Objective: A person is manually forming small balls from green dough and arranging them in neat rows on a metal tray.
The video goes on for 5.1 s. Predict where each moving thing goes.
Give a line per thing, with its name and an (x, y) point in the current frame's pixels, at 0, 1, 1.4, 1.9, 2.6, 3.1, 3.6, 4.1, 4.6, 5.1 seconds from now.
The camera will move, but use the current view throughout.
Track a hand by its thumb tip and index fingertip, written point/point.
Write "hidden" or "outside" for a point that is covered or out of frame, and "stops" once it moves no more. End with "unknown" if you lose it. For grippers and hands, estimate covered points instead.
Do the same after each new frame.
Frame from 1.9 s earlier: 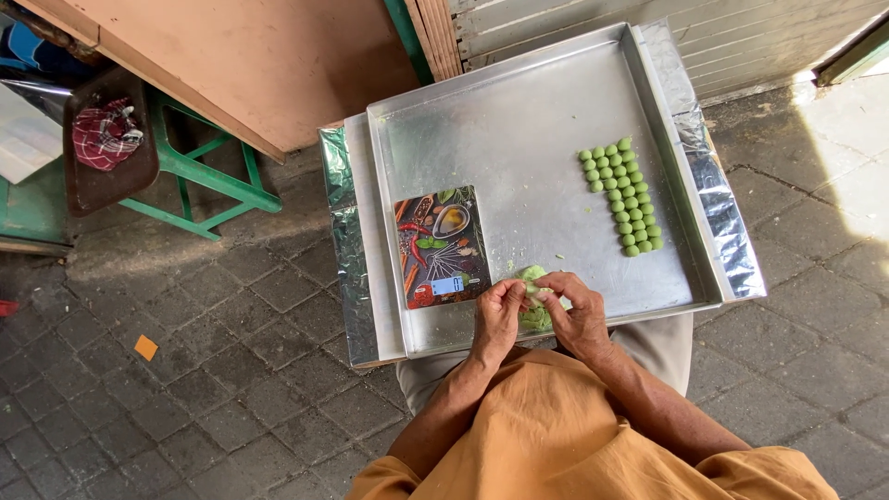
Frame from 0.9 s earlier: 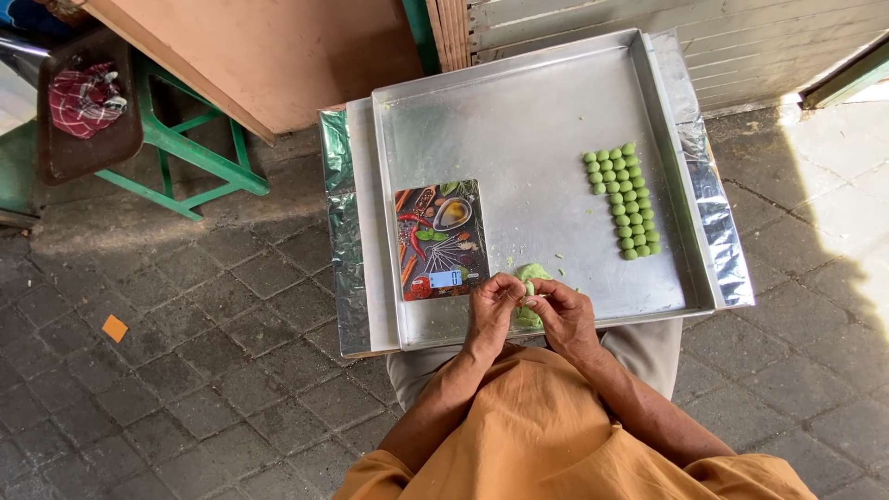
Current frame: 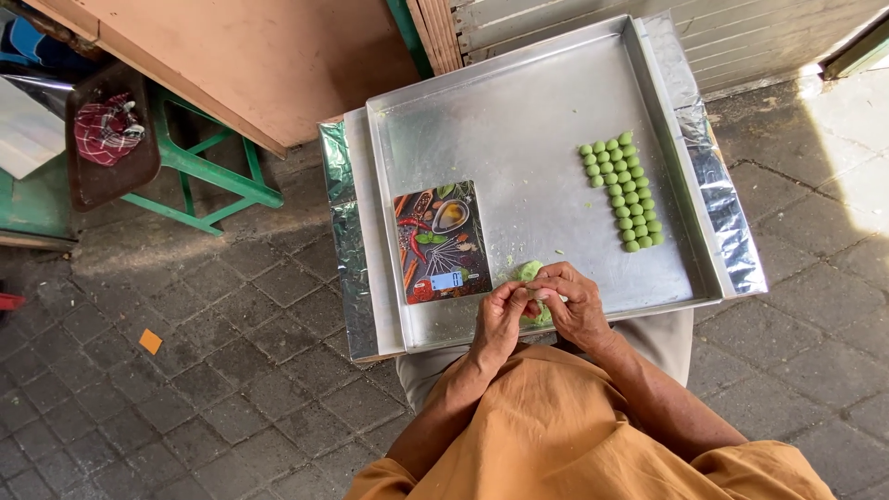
small green dough ball: (535, 294) (525, 289) (521, 293) (526, 287) (535, 293) (528, 288) (513, 286) (518, 290) stops
left hand: (525, 286)/(538, 290) (515, 278)/(530, 281) (514, 288)/(518, 294) (519, 287)/(518, 279) (523, 286)/(528, 296) (517, 285)/(518, 282) (502, 278)/(509, 276) (509, 288)/(518, 281) (521, 297)/(526, 280) (517, 292)/(520, 286)
right hand: (534, 290)/(529, 284) (520, 297)/(523, 282) (520, 300)/(518, 287) (524, 293)/(523, 283) (530, 299)/(536, 289) (523, 292)/(522, 285) (514, 287)/(509, 290) (517, 289)/(519, 284) (532, 280)/(527, 293) (527, 290)/(523, 291)

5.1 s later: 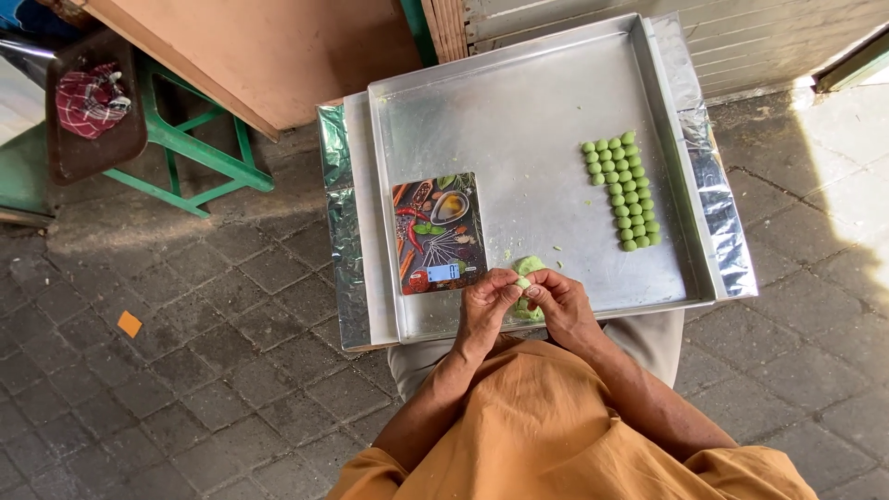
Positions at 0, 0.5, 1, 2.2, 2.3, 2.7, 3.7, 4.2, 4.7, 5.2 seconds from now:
right hand: (527, 285)/(522, 286) (528, 292)/(525, 282) (537, 276)/(530, 272) (517, 292)/(524, 272) (513, 297)/(518, 281) (534, 280)/(543, 272) (526, 282)/(520, 280) (519, 288)/(519, 277) (522, 284)/(516, 266) (523, 291)/(522, 269)

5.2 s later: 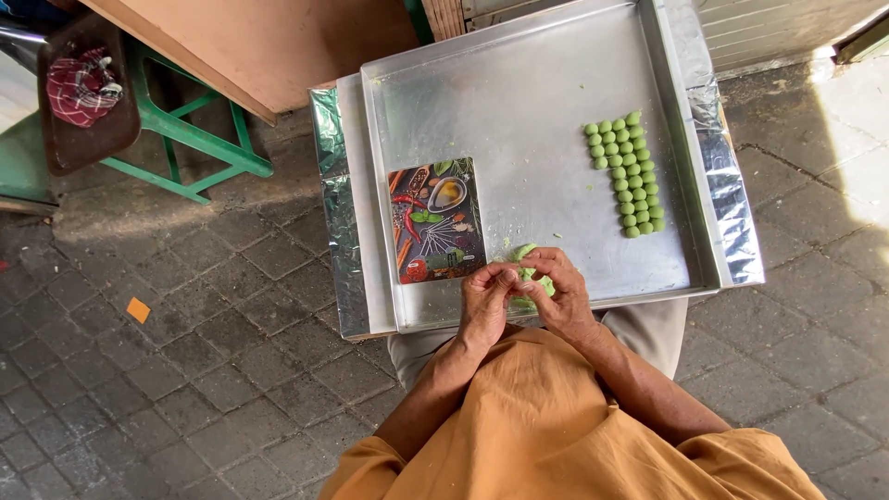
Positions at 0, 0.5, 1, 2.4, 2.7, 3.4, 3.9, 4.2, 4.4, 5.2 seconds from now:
left hand: (516, 270)/(519, 266) (508, 292)/(504, 231) (457, 271)/(489, 215) (442, 281)/(454, 212) (454, 296)/(464, 213) (472, 331)/(484, 225) (441, 289)/(467, 221) (465, 347)/(452, 269) (426, 293)/(446, 212) (439, 279)/(475, 214)
right hand: (520, 282)/(519, 260) (511, 273)/(520, 224) (488, 329)/(483, 254) (481, 342)/(472, 258) (496, 306)/(502, 236) (493, 328)/(489, 246) (474, 317)/(467, 233) (461, 339)/(453, 258) (466, 321)/(461, 239) (501, 309)/(515, 230)

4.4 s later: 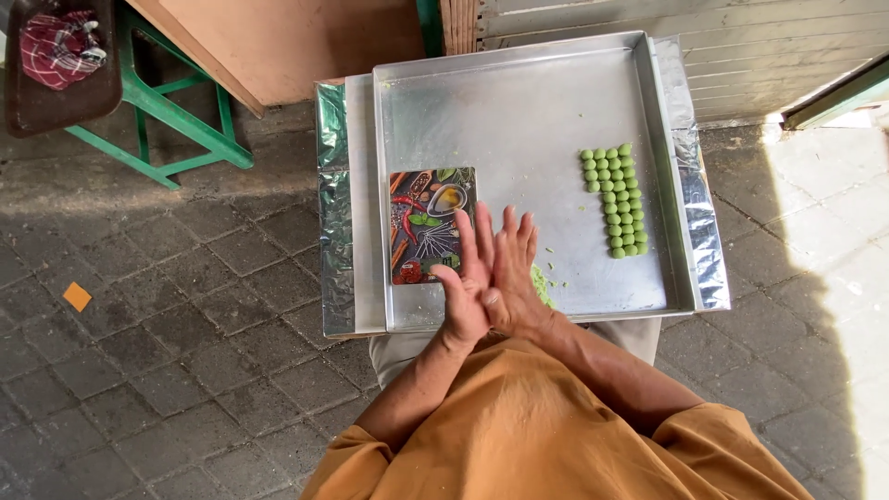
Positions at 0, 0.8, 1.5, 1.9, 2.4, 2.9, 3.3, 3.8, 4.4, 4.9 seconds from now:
left hand: (446, 284)/(466, 209) (456, 272)/(491, 215) (491, 319)/(519, 228) (449, 284)/(470, 214) (463, 329)/(480, 232) (447, 279)/(470, 213) (493, 321)/(507, 235) (494, 290)/(513, 223) (456, 265)/(483, 205) (459, 288)/(478, 218)
right hand: (490, 311)/(495, 231) (519, 305)/(541, 229) (515, 315)/(532, 235) (493, 360)/(496, 247) (478, 321)/(482, 242) (498, 323)/(508, 236) (503, 294)/(519, 223) (526, 291)/(545, 218) (510, 316)/(517, 242) (495, 322)/(493, 249)

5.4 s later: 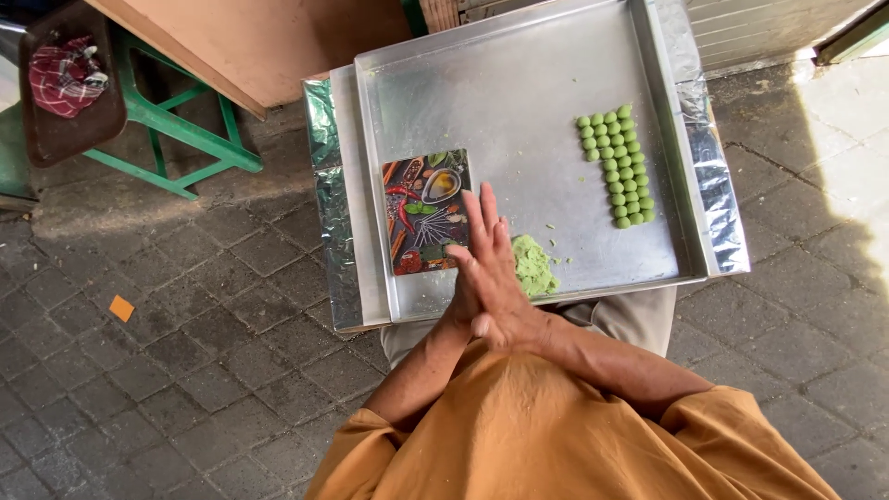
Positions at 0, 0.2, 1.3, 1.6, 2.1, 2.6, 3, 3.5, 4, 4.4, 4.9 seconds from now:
small green dough ball: hidden hidden hidden hidden hidden hidden hidden (497, 274) (529, 257) (603, 176) (596, 171)
left hand: (442, 297)/(449, 221) (475, 330)/(466, 255) (449, 298)/(457, 205) (442, 299)/(459, 205) (440, 271)/(471, 198) (442, 252)/(477, 195) (449, 305)/(449, 224) (442, 230)/(495, 203) (452, 233)/(504, 208) (442, 251)/(482, 225) (439, 253)/(480, 229)
right hand: (470, 310)/(456, 226) (480, 280)/(497, 222) (477, 284)/(478, 214) (464, 288)/(465, 216) (475, 328)/(450, 249) (480, 317)/(458, 241) (446, 241)/(485, 201) (504, 277)/(496, 260) (528, 262)/(526, 248) (601, 182)/(604, 173) (605, 173)/(604, 162)

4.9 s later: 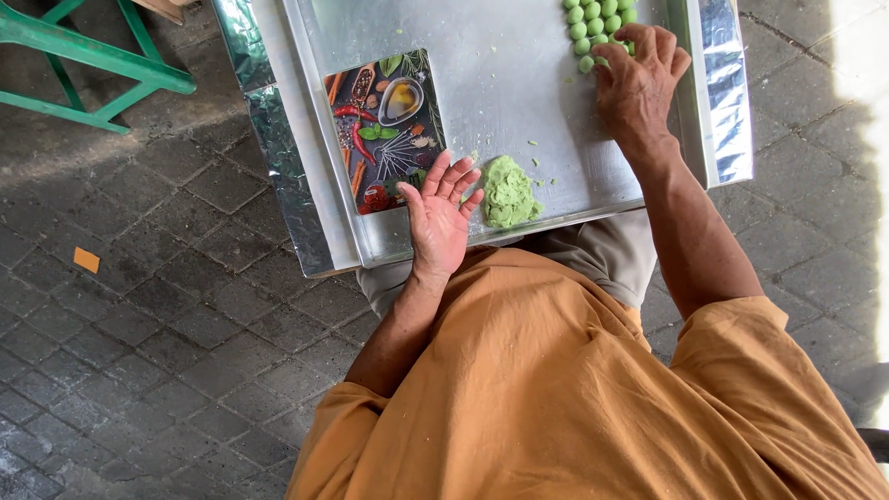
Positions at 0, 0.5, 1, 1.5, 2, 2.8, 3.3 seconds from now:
left hand: (401, 187)/(448, 153) (407, 189)/(453, 159) (516, 216)/(513, 181) (511, 207)/(507, 184) (514, 205)/(509, 185) (515, 203)/(511, 180) (502, 196)/(506, 186)
right hand: (597, 66)/(596, 50) (613, 72)/(590, 55) (540, 174)/(528, 173) (523, 210)/(519, 197) (526, 200)/(524, 189) (515, 193)/(521, 176) (507, 190)/(503, 186)

